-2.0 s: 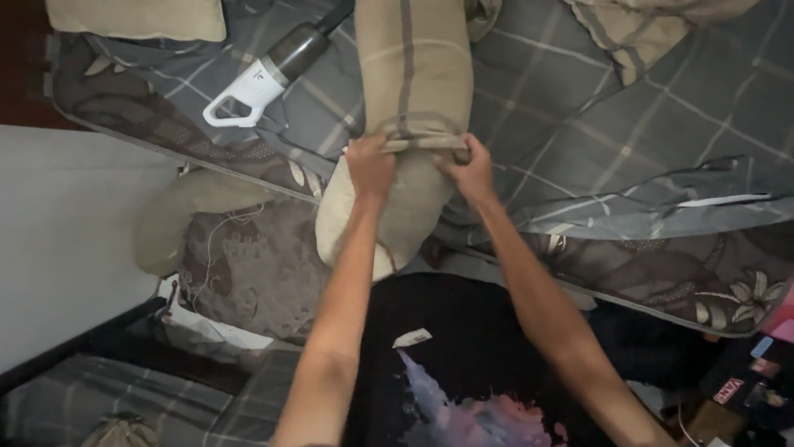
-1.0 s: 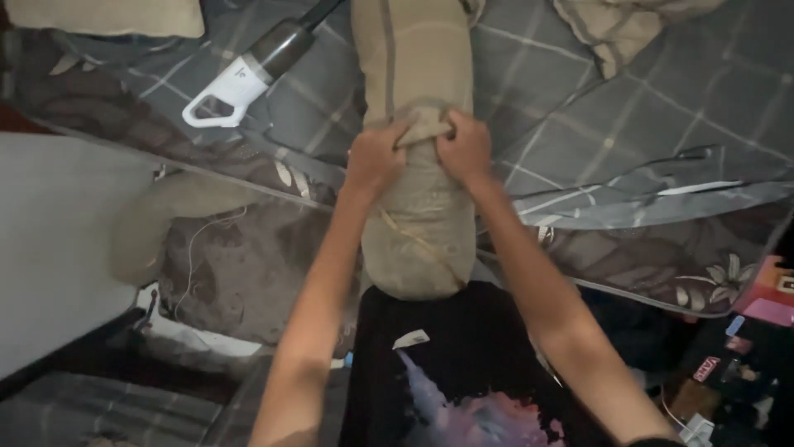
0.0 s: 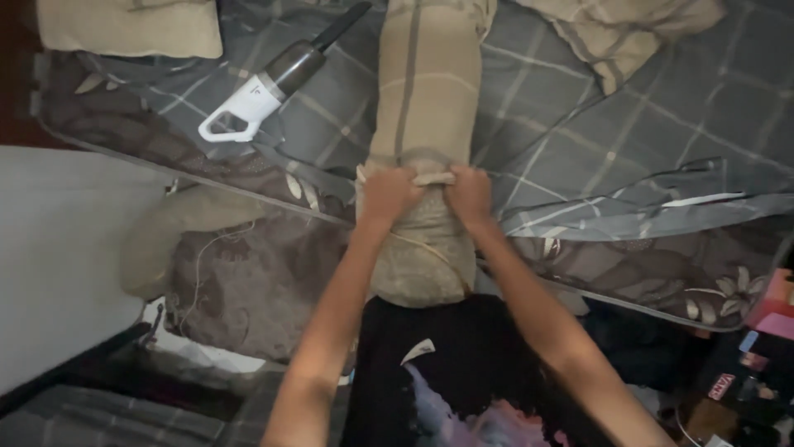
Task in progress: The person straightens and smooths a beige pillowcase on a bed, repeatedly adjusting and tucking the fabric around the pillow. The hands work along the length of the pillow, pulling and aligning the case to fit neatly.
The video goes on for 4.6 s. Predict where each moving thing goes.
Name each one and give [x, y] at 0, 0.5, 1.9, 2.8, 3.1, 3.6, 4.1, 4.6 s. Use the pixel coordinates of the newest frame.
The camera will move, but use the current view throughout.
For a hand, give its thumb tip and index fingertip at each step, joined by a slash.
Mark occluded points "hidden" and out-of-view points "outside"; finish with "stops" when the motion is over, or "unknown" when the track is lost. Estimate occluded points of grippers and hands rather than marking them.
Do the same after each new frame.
beige plaid pillowcase: [429, 81] [435, 86] [453, 69] [461, 71] [482, 85] [527, 124] [516, 135] [533, 121]
long beige bolster pillow: [422, 236] [430, 242] [429, 210] [424, 226] [421, 229] [435, 250] stops
left hand: [421, 186]/[412, 179] [442, 202]/[431, 198] [429, 30]/[434, 8] [449, 79]/[443, 74] [449, 44]/[442, 23] [506, 85]/[509, 80] [480, 119]/[477, 120] [488, 126]/[491, 120]
right hand: [449, 176]/[447, 173] [458, 180]/[464, 181] [474, 25]/[475, 23] [472, 91]/[482, 110] [489, 128]/[504, 142] [533, 168]/[536, 160] [550, 169]/[557, 153] [614, 72]/[605, 92]

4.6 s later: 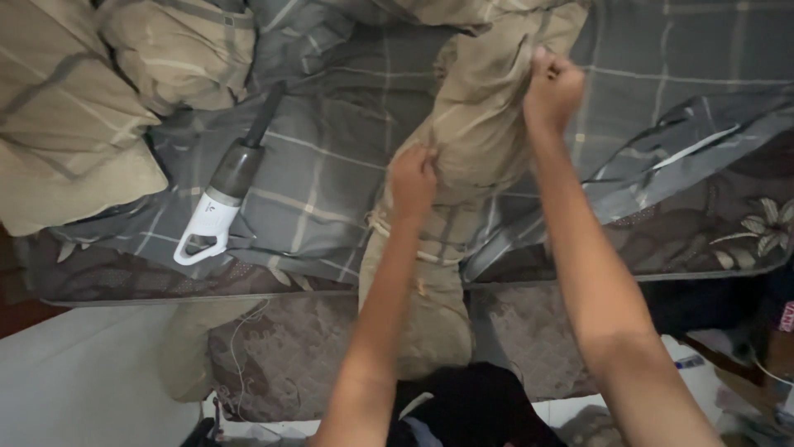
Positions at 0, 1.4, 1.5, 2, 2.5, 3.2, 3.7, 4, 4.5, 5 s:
beige plaid pillowcase: [471, 137] [423, 145] [423, 146] [426, 152] [437, 144] [442, 136] [440, 135] [437, 135] [441, 138] [425, 139]
left hand: [429, 159]/[430, 152] [375, 165]/[372, 152] [371, 155]/[367, 148] [370, 139]/[368, 141] [383, 122]/[377, 114] [388, 185]/[387, 182] [419, 128]/[420, 112] [410, 132]/[416, 124] [418, 160]/[420, 151] [388, 146]/[384, 128]
right hand: [532, 55]/[535, 76] [485, 116]/[483, 119] [480, 123]/[478, 127] [483, 156]/[474, 166] [480, 168]/[472, 176] [499, 116]/[503, 128] [482, 138]/[482, 143] [479, 132]/[480, 140] [485, 140]/[484, 143] [432, 152]/[435, 151]

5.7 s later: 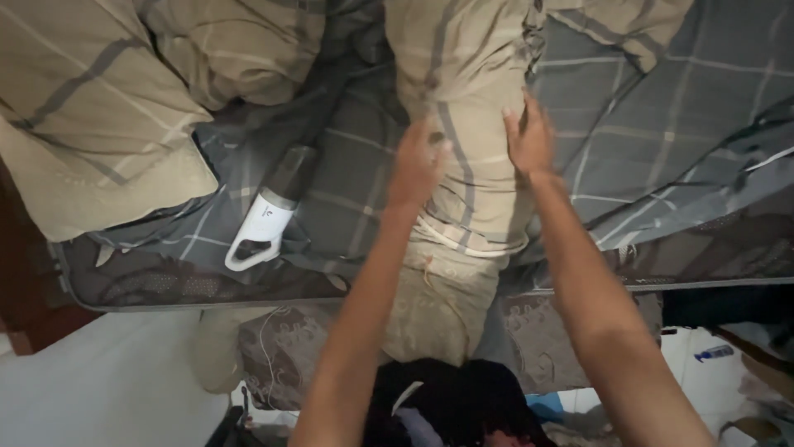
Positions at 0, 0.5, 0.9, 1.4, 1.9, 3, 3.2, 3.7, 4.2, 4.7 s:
beige plaid pillowcase: [469, 122] [439, 130] [445, 131] [437, 121] [431, 122] [481, 151] [482, 149] [470, 140] [475, 143] [495, 143]
long beige bolster pillow: [442, 292] [431, 299] [427, 298] [435, 292] [431, 298] [410, 312] [410, 315] [415, 310] [426, 318] [417, 307]
left hand: [440, 142]/[434, 123] [438, 115]/[398, 92] [414, 131]/[409, 127] [425, 115]/[382, 95] [418, 124]/[399, 100] [456, 146]/[445, 116] [488, 184]/[504, 164] [482, 177]/[465, 155] [469, 189]/[467, 170] [516, 216]/[514, 190]
right hand: [504, 110]/[522, 87] [449, 146]/[458, 149] [417, 170]/[427, 173] [445, 90]/[444, 62] [441, 80]/[442, 77] [474, 184]/[481, 178] [482, 183]/[491, 168] [490, 180]/[498, 159] [472, 169]/[472, 165] [570, 89]/[547, 91]

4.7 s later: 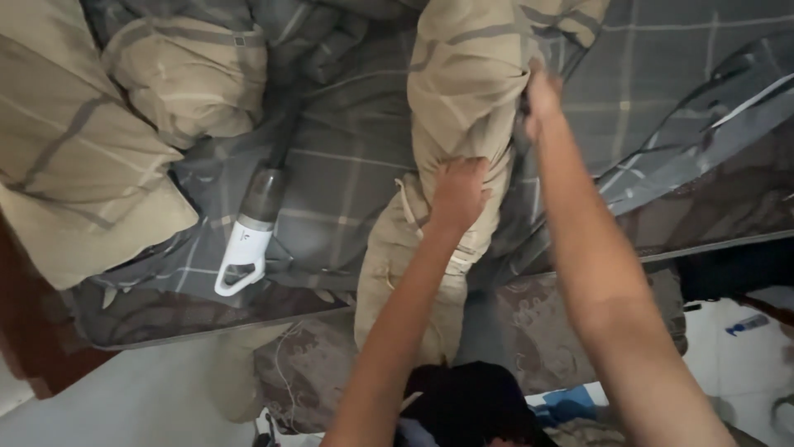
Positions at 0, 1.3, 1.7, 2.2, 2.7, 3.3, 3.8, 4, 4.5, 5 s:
beige plaid pillowcase: [464, 124] [405, 136] [417, 131] [422, 133] [415, 134] [425, 127] [445, 120] [466, 94] [467, 91] [483, 75]
long beige bolster pillow: [409, 298] [405, 306] [391, 309] [393, 310] [386, 303] [361, 290] [359, 275] [361, 248] [360, 256] [460, 251]
left hand: [493, 194]/[487, 167] [383, 165]/[376, 124] [384, 157]/[400, 123] [412, 157]/[416, 151] [430, 187]/[425, 134] [416, 176]/[419, 133] [387, 183]/[344, 150] [393, 197]/[362, 164] [388, 203]/[381, 182] [416, 196]/[414, 189]
right hand: [532, 58]/[512, 65] [438, 126]/[451, 119] [441, 130]/[449, 127] [469, 132]/[470, 112] [458, 154]/[456, 158] [459, 163]/[459, 162] [514, 79]/[512, 83] [536, 31]/[536, 41] [444, 217]/[462, 187] [493, 153]/[493, 133]

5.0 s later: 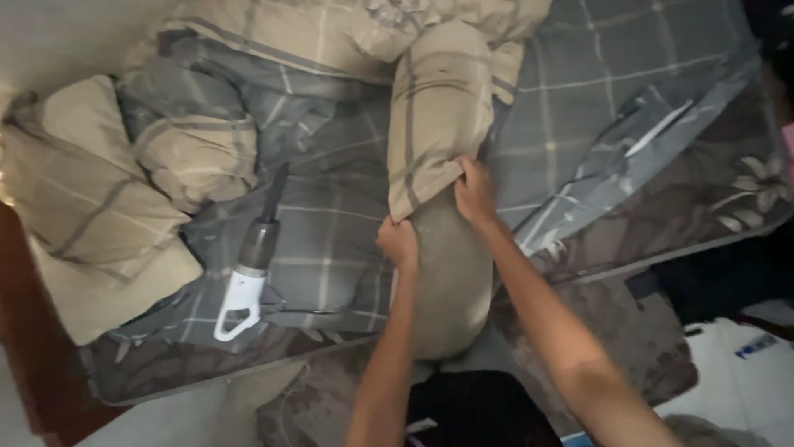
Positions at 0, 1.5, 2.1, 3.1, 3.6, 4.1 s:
beige plaid pillowcase: [439, 114] [442, 157] [443, 152] [446, 107] [457, 116] [471, 118]
long beige bolster pillow: [447, 267] [463, 286] [478, 291] [491, 258] [497, 267] [500, 269]
left hand: [400, 223]/[398, 218] [443, 255]/[440, 246] [458, 265]/[448, 245] [466, 191]/[465, 191] [455, 219]/[446, 214] [469, 210]/[455, 184]
right hand: [460, 175]/[457, 159] [473, 236]/[478, 228] [460, 258]/[454, 232] [465, 176]/[473, 148] [480, 202]/[481, 196] [489, 212]/[492, 202]

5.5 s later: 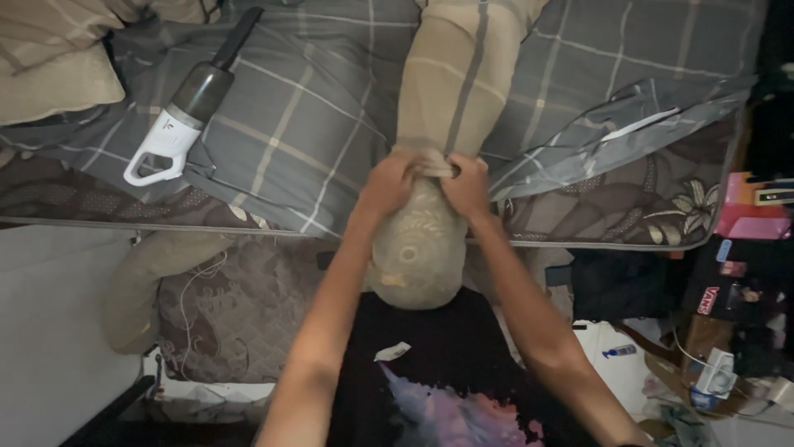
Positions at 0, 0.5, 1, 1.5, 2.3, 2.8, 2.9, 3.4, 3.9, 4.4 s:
beige plaid pillowcase: [459, 77] [456, 82] [464, 92] [470, 97] [463, 102] [459, 101] [454, 102] [465, 101] [448, 96] [450, 104]
long beige bolster pillow: [421, 233] [425, 240] [436, 241] [436, 242] [440, 246] [447, 251] [446, 252] [443, 255] [464, 259] [462, 263]
left hand: [414, 169]/[420, 158] [450, 192]/[435, 191] [468, 193]/[457, 195] [431, 135]/[427, 123] [436, 133]/[436, 134] [451, 155]/[450, 156] [448, 152]/[444, 153] [431, 105]/[423, 117] [451, 168]/[450, 162] [442, 150]/[436, 157]
right hand: [441, 169]/[446, 163] [461, 175]/[462, 158] [453, 100]/[465, 102] [453, 132]/[461, 138] [456, 133]/[460, 140] [454, 96]/[469, 104] [457, 97]/[468, 106] [464, 114]/[477, 130] [478, 109]/[489, 125] [506, 140]/[510, 149]

